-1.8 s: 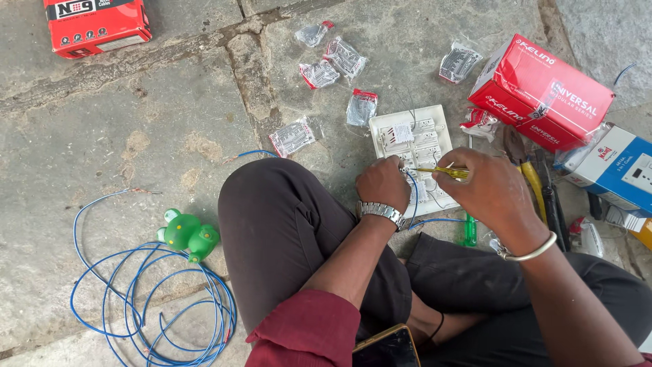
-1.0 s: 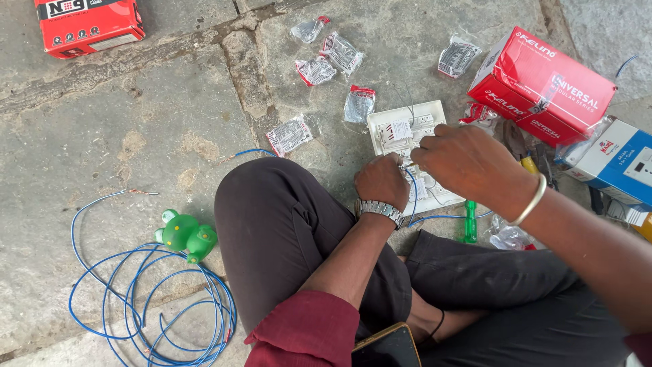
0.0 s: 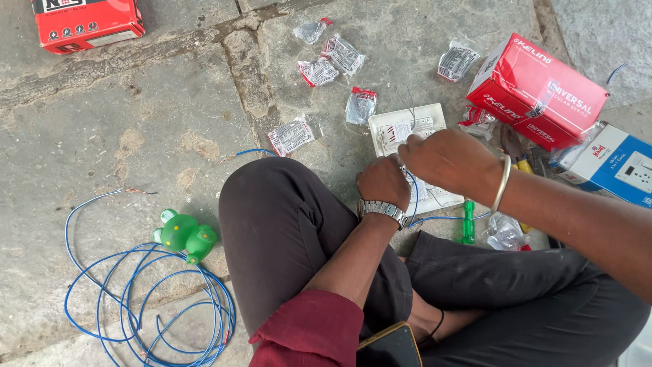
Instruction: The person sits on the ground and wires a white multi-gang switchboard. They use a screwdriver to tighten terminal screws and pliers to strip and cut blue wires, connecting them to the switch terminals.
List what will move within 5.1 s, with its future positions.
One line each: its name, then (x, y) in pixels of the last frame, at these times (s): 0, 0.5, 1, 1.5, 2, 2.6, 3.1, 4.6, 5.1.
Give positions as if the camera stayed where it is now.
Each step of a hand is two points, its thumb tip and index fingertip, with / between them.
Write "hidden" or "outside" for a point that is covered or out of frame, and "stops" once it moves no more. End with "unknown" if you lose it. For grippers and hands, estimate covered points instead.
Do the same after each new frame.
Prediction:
white multi-gang switchboard: (414, 157) (413, 158) (414, 159) (416, 159) (416, 160) (416, 161) (417, 161) (426, 154) (441, 161)
yellow-handled screwdriver: hidden hidden hidden hidden hidden hidden hidden (437, 167) (454, 180)
short blue wire: (416, 194) (415, 195) (418, 195) (421, 198) (421, 201) (415, 200) (414, 200) (432, 199) (432, 199)
left hand: (393, 170)/(395, 170) (394, 173)/(400, 167) (395, 173)/(400, 167) (401, 174)/(398, 171) (405, 177)/(401, 171) (401, 174)/(397, 171) (399, 174)/(396, 173) (406, 140)/(400, 156) (423, 144)/(409, 160)
right hand: (421, 163)/(421, 155) (430, 166)/(435, 165) (431, 163)/(434, 159) (435, 167)/(429, 153) (430, 160)/(429, 154) (424, 160)/(423, 155) (420, 166)/(423, 162) (460, 183)/(443, 170) (450, 192)/(448, 183)

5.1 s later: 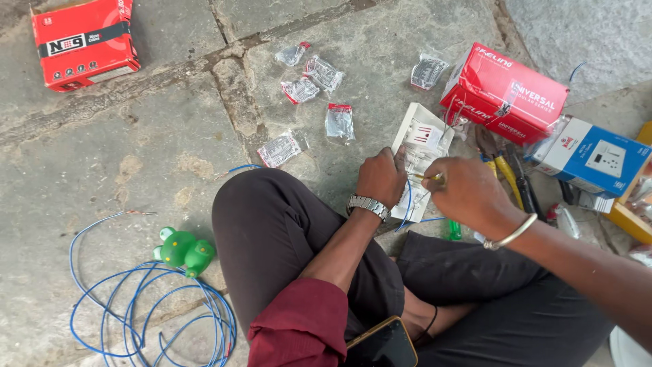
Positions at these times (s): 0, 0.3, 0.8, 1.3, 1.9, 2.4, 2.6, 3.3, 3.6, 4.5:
yellow-handled screwdriver: (431, 178) (447, 175) (455, 174) (456, 174) (446, 170) (441, 169) stops
left hand: (402, 148)/(391, 164) (397, 147)/(390, 156) (397, 144)/(394, 151) (402, 146)/(398, 152) (408, 149)/(401, 155) (410, 152)/(398, 162) (408, 152)/(398, 163) (409, 153)/(398, 165) (408, 152)/(397, 164) (405, 153)/(393, 167)
right hand: (428, 189)/(426, 182) (442, 183)/(457, 167) (448, 178)/(453, 169) (451, 179)/(460, 176) (459, 173)/(463, 164) (447, 181)/(475, 182) (457, 177)/(459, 167) (448, 179)/(459, 170) (444, 189)/(454, 162) (445, 179)/(461, 169)

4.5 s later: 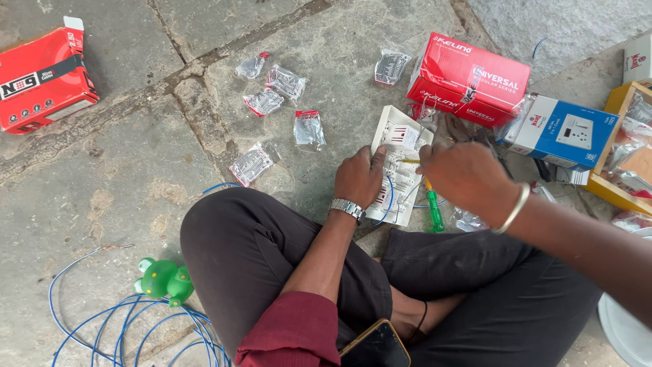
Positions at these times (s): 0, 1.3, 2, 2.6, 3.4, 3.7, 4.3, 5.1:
white multi-gang switchboard: (397, 166) (400, 169) (398, 171) (398, 173) (373, 149) (375, 152) (365, 160) (366, 156)
yellow-handled screwdriver: (414, 161) (413, 164) (415, 168) (406, 170) (389, 192) (391, 203) (426, 191) (387, 198)
short blue wire: (391, 198) (391, 198) (391, 198) (391, 198) (391, 198) (391, 198) (391, 198) (381, 206)
left hand: (382, 149)/(373, 164) (386, 153)/(377, 163) (383, 154)/(375, 162) (382, 157)/(375, 165) (352, 139)/(345, 146) (346, 135)/(343, 140) (349, 124)/(340, 116) (328, 183)/(320, 173)
right hand: (423, 172)/(437, 160) (423, 169)/(443, 165) (435, 183)/(416, 164) (413, 171)/(415, 172) (376, 196)/(388, 200) (380, 208)/(387, 212) (418, 195)/(415, 193) (385, 205)/(383, 195)

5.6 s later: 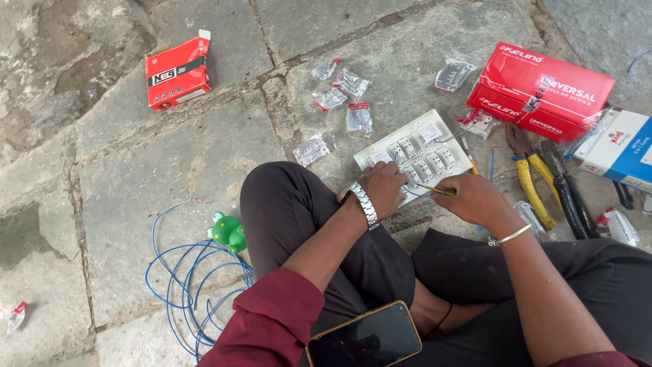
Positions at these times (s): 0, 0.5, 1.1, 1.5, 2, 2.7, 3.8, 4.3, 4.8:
yellow-handled screwdriver: (438, 191) (443, 175) (446, 154) (445, 148) (484, 140) (471, 119) (462, 119) (470, 155) (459, 162)
short blue wire: (412, 192) (407, 187) (406, 179) (411, 175) (438, 186) (431, 152) (437, 151) (442, 148) (441, 146)
left hand: (401, 198)/(399, 188) (384, 193)/(384, 192) (379, 186)/(377, 184) (384, 187)/(381, 185) (381, 188)/(379, 188) (381, 190)/(380, 189) (435, 161)/(431, 169) (414, 156)/(409, 169) (425, 153)/(422, 164)
right hand: (436, 200)/(439, 194) (418, 186)/(423, 181) (412, 178)/(417, 171) (409, 175)/(415, 171) (447, 173)/(452, 168) (449, 148)/(456, 145) (441, 163)/(446, 160) (452, 209)/(460, 201) (530, 206)/(559, 194)

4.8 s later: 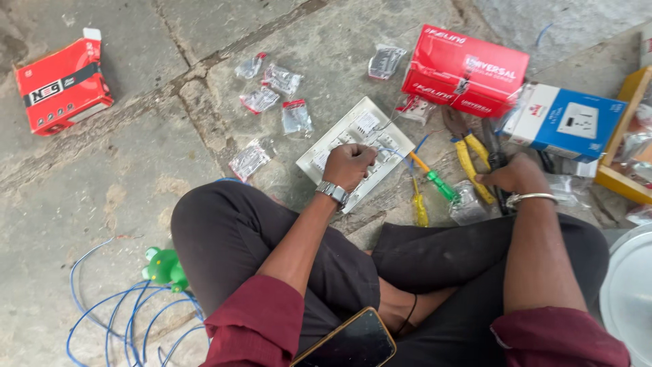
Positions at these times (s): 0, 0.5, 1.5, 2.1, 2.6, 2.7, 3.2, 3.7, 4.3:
black-handled pliers: (497, 161) (448, 184) (401, 188) (404, 187) (443, 165) (444, 158) (433, 152) (413, 119) (423, 114)
short blue wire: (392, 153) (390, 145) (402, 150) (402, 149) (379, 159) (391, 155) (395, 168) (380, 166) (376, 159)
left hand: (375, 148)/(374, 159) (368, 140)/(368, 151) (380, 146)/(378, 154) (382, 147)/(379, 154) (375, 165)/(379, 168) (379, 168)/(383, 172) (384, 175)/(385, 178) (349, 185)/(349, 187) (345, 182)/(345, 184)
right hand: (478, 183)/(500, 166) (451, 186)/(440, 172) (399, 221)/(388, 205) (400, 218)/(388, 196) (419, 184)/(417, 178) (421, 163)/(418, 163) (404, 158)/(405, 154) (394, 137)/(401, 130) (396, 135)/(404, 127)

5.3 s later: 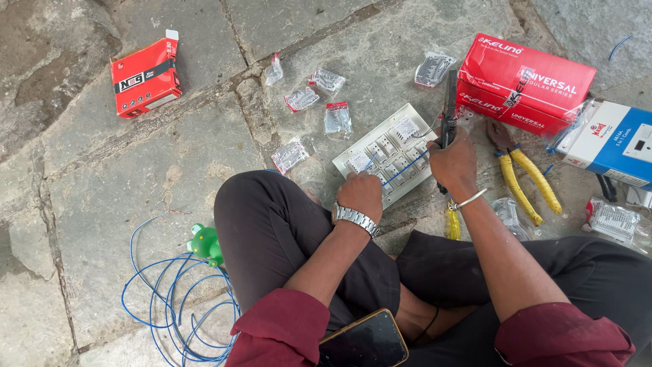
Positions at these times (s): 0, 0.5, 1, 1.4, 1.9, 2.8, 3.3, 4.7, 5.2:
white multi-gang switchboard: (390, 156) (388, 156) (386, 155) (388, 155) (388, 156) (384, 158) (391, 158) (391, 158) (384, 171)
black-handled pliers: (448, 126) (442, 126) (443, 126) (444, 126) (444, 127) (490, 142) (428, 188) (423, 174) (430, 145)
short blue wire: (405, 168) (404, 168) (401, 170) (404, 169) (405, 169) (437, 188) (433, 129) (441, 139) (429, 110)
left hand: (369, 192)/(370, 192) (372, 192)/(371, 194) (368, 194)/(367, 193) (369, 194)/(368, 195) (370, 189)/(370, 193) (388, 178)/(380, 177) (400, 150)/(395, 148) (397, 155)/(398, 155) (432, 161)/(400, 147)
right hand: (430, 145)/(442, 135) (428, 146)/(443, 139) (427, 145)/(438, 136) (428, 145)/(441, 137) (428, 145)/(440, 137) (472, 160)/(472, 147) (425, 215)/(418, 201) (424, 202)/(429, 169) (433, 154)/(435, 155)

